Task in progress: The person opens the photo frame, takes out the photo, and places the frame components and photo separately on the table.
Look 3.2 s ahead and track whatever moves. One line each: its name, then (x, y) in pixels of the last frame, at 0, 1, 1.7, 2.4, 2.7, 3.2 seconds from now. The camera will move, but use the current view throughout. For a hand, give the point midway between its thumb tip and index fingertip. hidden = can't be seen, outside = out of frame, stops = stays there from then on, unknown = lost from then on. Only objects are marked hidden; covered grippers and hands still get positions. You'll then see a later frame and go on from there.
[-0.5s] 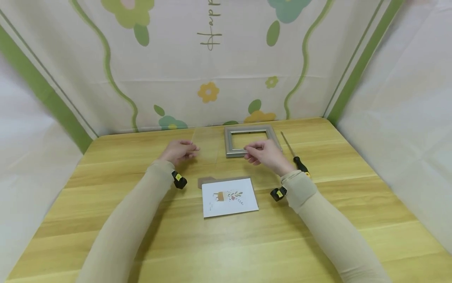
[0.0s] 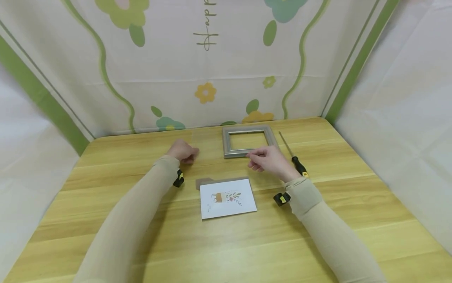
white photo with plant illustration: (227, 198) (227, 198) (228, 198) (227, 198) (228, 198) (207, 166)
left hand: (194, 156) (204, 161) (220, 192) (216, 192) (218, 189) (194, 160)
right hand: (249, 158) (254, 166) stops

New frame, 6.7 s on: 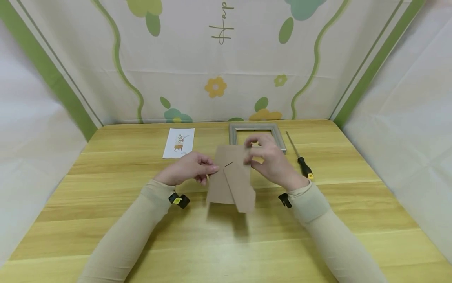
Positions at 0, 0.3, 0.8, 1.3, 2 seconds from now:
brown backing board with stand: (230, 176) (230, 179) (227, 184) stops
left hand: (215, 173) (213, 177) (210, 185) (207, 185) (200, 150)
right hand: (246, 164) (247, 166) (243, 177) (246, 187) (256, 152)

